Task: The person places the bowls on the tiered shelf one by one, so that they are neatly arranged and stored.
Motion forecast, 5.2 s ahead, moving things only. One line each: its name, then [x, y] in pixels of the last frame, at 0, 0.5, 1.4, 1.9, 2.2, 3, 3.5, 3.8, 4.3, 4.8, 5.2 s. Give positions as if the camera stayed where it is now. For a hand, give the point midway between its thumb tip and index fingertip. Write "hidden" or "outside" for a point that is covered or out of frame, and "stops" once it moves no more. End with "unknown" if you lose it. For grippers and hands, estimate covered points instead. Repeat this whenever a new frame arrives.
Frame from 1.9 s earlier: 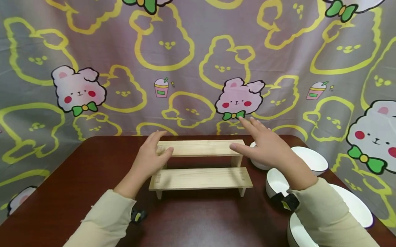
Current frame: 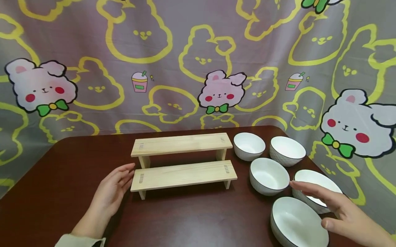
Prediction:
white bowl with dark rim: [298, 225] [298, 225] [298, 225] [293, 221] [291, 219] [276, 207] [261, 192] [249, 184] [233, 170] [212, 159] [198, 156]
left hand: [130, 167] [133, 171] [141, 174] stops
right hand: [304, 197] [298, 208] [285, 221] [283, 220] [283, 220] [271, 204] [257, 189] [246, 181] [227, 165] [206, 153] [190, 149]

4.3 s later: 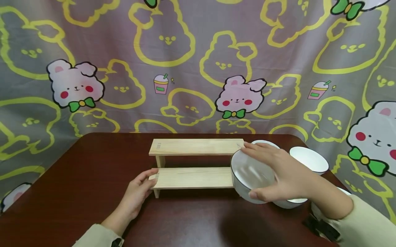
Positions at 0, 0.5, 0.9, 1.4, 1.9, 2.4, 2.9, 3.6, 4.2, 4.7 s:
white bowl with dark rim: [254, 175] [232, 162] [217, 158] [201, 152] [186, 145] [171, 141] [161, 137] stops
right hand: [243, 170] [222, 157] [207, 152] [191, 146] [176, 139] [161, 133] [150, 130] [148, 131] [146, 126] [154, 125]

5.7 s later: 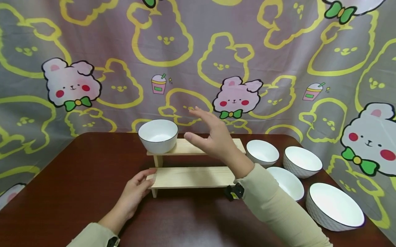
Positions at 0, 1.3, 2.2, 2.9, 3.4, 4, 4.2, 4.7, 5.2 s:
white bowl with dark rim: [286, 185] [286, 185] [286, 185] [279, 186] [279, 186] [278, 186] [277, 187] [277, 185] [278, 182]
right hand: [186, 122] [250, 138] [278, 162] [274, 173] [268, 179] [269, 178] [270, 177] [270, 174] [271, 169]

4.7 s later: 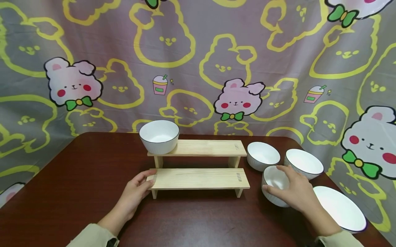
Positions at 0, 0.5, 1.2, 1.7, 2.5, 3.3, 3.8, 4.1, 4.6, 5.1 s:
white bowl with dark rim: [280, 186] [280, 181] [279, 173] [272, 164] [251, 154] [228, 148] [216, 143] [209, 141] [203, 139] [199, 138]
right hand: [272, 177] [273, 171] [271, 163] [264, 155] [241, 146] [217, 140] [205, 136] [198, 136] [193, 133] [189, 131]

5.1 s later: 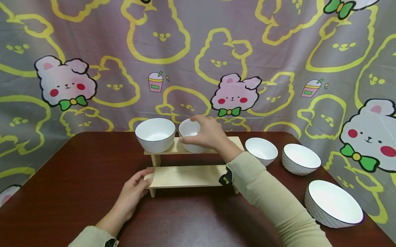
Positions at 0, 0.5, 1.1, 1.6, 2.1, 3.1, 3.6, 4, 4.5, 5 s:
right hand: [185, 129] [182, 130] [191, 123] [209, 118] [228, 118] [256, 131] [258, 138] [255, 142] [253, 145] [253, 146]

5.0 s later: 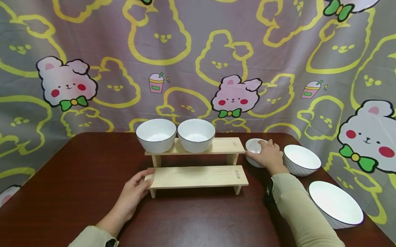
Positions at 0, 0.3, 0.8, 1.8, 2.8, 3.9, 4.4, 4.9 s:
white bowl with dark rim: [260, 153] [261, 154] [262, 152] [261, 136] [238, 136] [233, 137] stops
right hand: [253, 147] [254, 147] [255, 145] [254, 127] [230, 130] [225, 128] [227, 119] [244, 118]

